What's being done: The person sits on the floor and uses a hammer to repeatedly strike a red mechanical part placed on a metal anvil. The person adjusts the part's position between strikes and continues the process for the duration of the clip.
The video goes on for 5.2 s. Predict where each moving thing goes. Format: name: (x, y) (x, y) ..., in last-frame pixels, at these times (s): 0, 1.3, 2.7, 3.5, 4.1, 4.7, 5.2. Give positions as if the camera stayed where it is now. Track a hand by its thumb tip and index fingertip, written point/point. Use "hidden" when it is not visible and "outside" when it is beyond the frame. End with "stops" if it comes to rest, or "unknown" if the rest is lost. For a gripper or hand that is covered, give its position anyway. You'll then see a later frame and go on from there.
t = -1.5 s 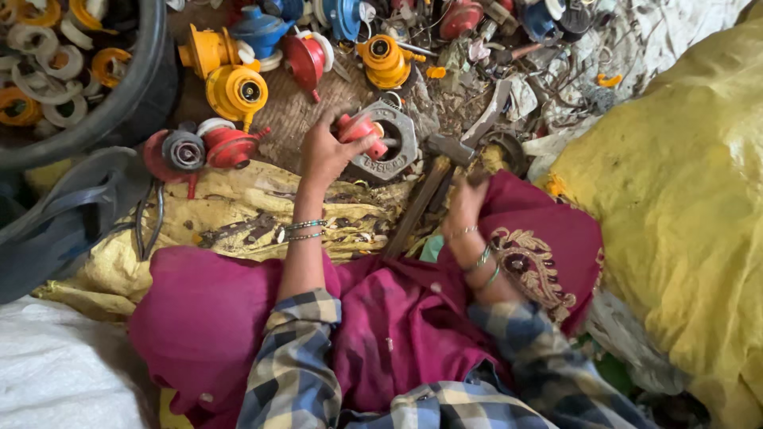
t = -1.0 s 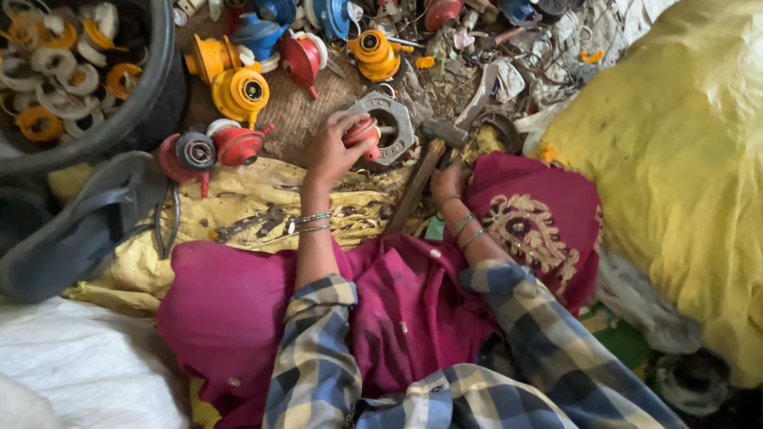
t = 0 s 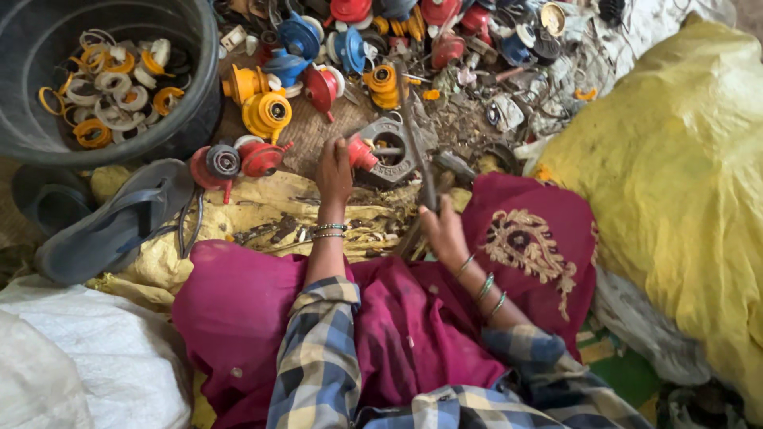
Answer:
curved metal sickle: (417, 145) (441, 137) (419, 194) (416, 196) (432, 203) (431, 199) (414, 189)
left hand: (342, 136)/(342, 132) (361, 134)/(354, 130) (363, 127)/(363, 125) (352, 128)/(351, 122) (360, 126)/(354, 132) (342, 119)/(343, 140) (343, 124)/(343, 128)
right hand: (424, 209)/(430, 206) (426, 221)/(436, 209) (448, 249)/(452, 232) (448, 250)/(455, 239) (454, 246)/(452, 240) (472, 251)/(453, 244) (442, 244)/(446, 223)

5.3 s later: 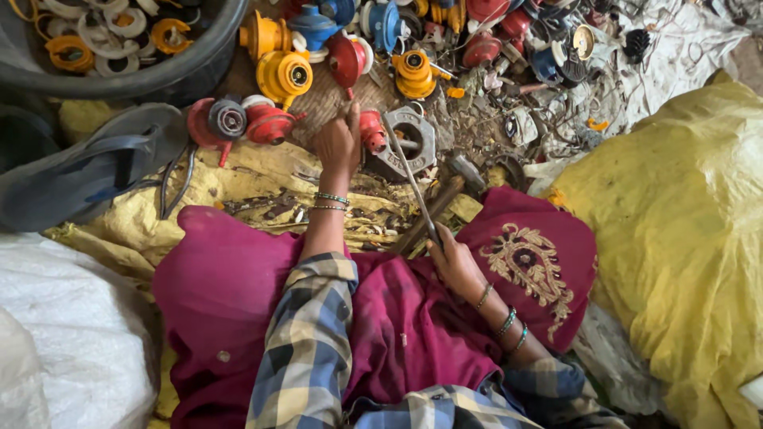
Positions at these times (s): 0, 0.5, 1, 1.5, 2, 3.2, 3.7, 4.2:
curved metal sickle: (412, 184) (639, 191) (444, 164) (420, 184) (616, 171) (492, 137) (506, 112) (480, 180)
left hand: (355, 104)/(353, 109) (361, 99)/(360, 114) (369, 109)/(364, 114) (361, 104)/(363, 111) (361, 112)/(359, 121) (349, 102)/(362, 119) (349, 103)/(362, 113) (355, 102)/(367, 101)
right hand: (430, 244)/(437, 224) (512, 242)/(518, 213) (444, 221)/(449, 222) (442, 242)/(444, 229) (478, 242)/(485, 226) (470, 219)/(484, 202) (500, 231)/(507, 207) (475, 207)/(484, 203)

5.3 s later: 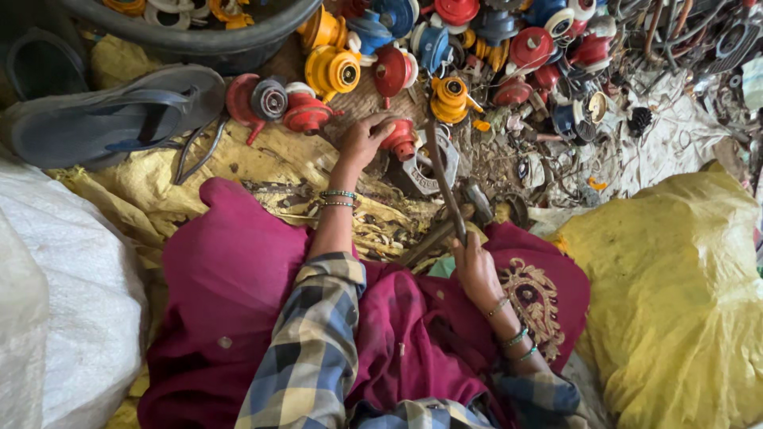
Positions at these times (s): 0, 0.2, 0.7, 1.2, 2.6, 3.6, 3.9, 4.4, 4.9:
red gas regulator: (399, 137) (399, 137) (399, 135) (397, 133) (395, 134) (392, 137) (389, 137) (383, 146) (376, 153)
curved metal sickle: (444, 185) (504, 153) (459, 189) (451, 188) (443, 177) (650, 224) (501, 206) (471, 160) (424, 165)
left hand: (395, 123)/(400, 113) (397, 121)/(400, 112) (395, 116)/(396, 103) (395, 116)/(397, 106) (388, 116)/(386, 107) (384, 120)/(384, 109) (382, 119)/(378, 105) (377, 121)/(382, 117) (365, 120)/(358, 144)
right hand: (454, 242)/(466, 237) (490, 246)/(501, 237) (466, 240)/(474, 231) (455, 240)/(460, 232) (450, 229)/(467, 211) (536, 249)/(535, 245) (489, 240)/(493, 244) (460, 234)/(462, 231) (419, 233)/(428, 226)

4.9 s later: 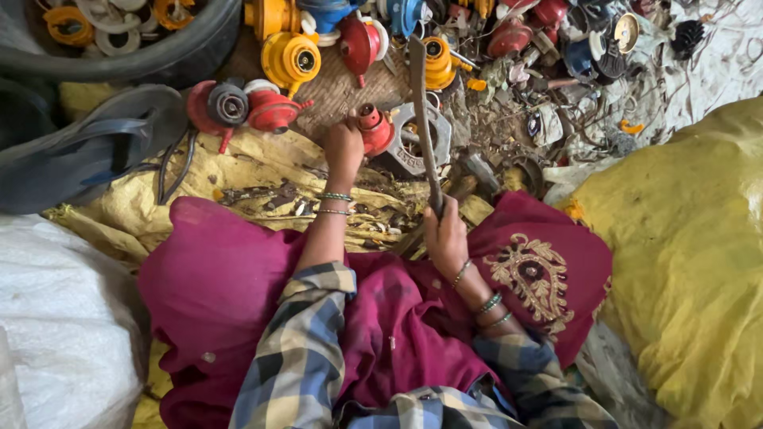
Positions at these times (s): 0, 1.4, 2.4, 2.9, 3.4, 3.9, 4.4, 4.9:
red gas regulator: (374, 131) (384, 127) (375, 141) (378, 128) (374, 114) (381, 93) (387, 89) (379, 77)
curved metal sickle: (426, 137) (526, 77) (468, 108) (498, 154) (514, 162) (555, 104) (526, 119) (511, 131)
left hand: (356, 99)/(355, 125) (366, 101)/(368, 119) (360, 106)/(366, 122) (357, 94)/(378, 100) (343, 93)/(367, 106) (347, 87)/(372, 84) (379, 101)/(371, 72) (367, 85)/(356, 55)
right hand: (428, 210)/(438, 201) (500, 173)/(500, 174) (462, 191)/(461, 195) (493, 184)/(476, 187) (494, 184)/(495, 180) (534, 150)/(546, 142) (522, 152)/(529, 137) (510, 152)/(522, 126)

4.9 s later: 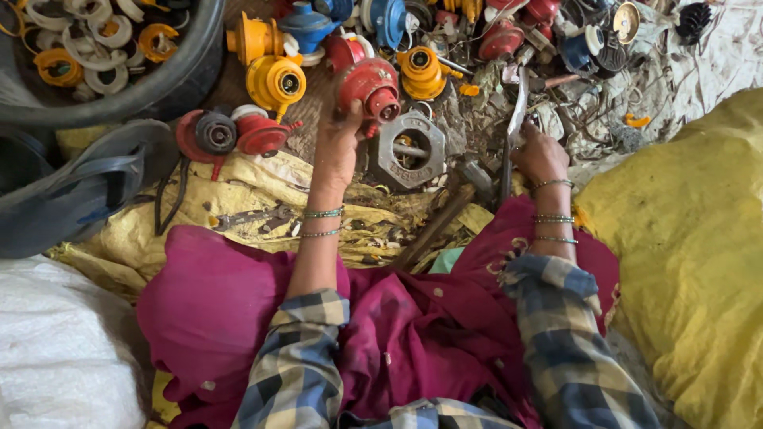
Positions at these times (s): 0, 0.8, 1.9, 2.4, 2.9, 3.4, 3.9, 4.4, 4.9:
red gas regulator: (370, 91) (380, 128) (367, 134) (380, 145) (382, 149) (376, 150) (368, 151) (367, 149) (372, 132)
curved metal sickle: (513, 131) (505, 132) (511, 121) (550, 100) (444, 117) (442, 112) (424, 136) (503, 136) (531, 140)
left hand: (357, 100)/(345, 69) (375, 152)/(398, 140) (363, 128)/(357, 118) (363, 121)/(375, 128) (364, 129)/(360, 122) (349, 136)/(355, 128) (341, 135)/(351, 128) (341, 133)/(355, 136) (340, 119)/(359, 122)
right hand: (513, 153)/(523, 125) (510, 137)/(527, 117) (489, 160)/(506, 157) (520, 164)/(518, 164) (436, 200)/(441, 194) (430, 195)/(436, 193) (420, 203)/(430, 197) (476, 166)/(490, 152) (486, 172)/(502, 146)

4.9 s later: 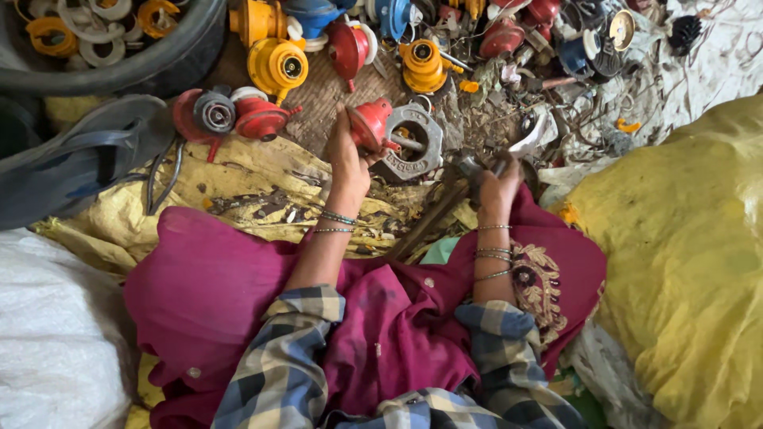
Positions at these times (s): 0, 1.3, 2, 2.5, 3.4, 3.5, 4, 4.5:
red gas regulator: (370, 125) (391, 142) (374, 140) (386, 136) (377, 127) (376, 127) (385, 145) (392, 142)
curved metal sickle: (525, 141) (501, 154) (505, 149) (545, 142) (538, 115) stops
wooden-handled hammer: (438, 210) (438, 210) (438, 210) (438, 210) (438, 210) (438, 210) (451, 216) (481, 274)
left hand: (338, 110)/(357, 115) (395, 131)/(367, 108) (358, 110)/(359, 123) (367, 105)/(375, 132) (352, 112)/(363, 126) (354, 113)/(365, 134) (369, 122)/(367, 138) (373, 123)/(371, 142)
right hand: (480, 171)/(496, 145) (427, 167)/(409, 148) (471, 169)/(508, 171) (525, 159)/(524, 160) (440, 215)/(433, 215) (434, 217)/(427, 218) (445, 197)/(437, 199) (438, 222)/(450, 209)

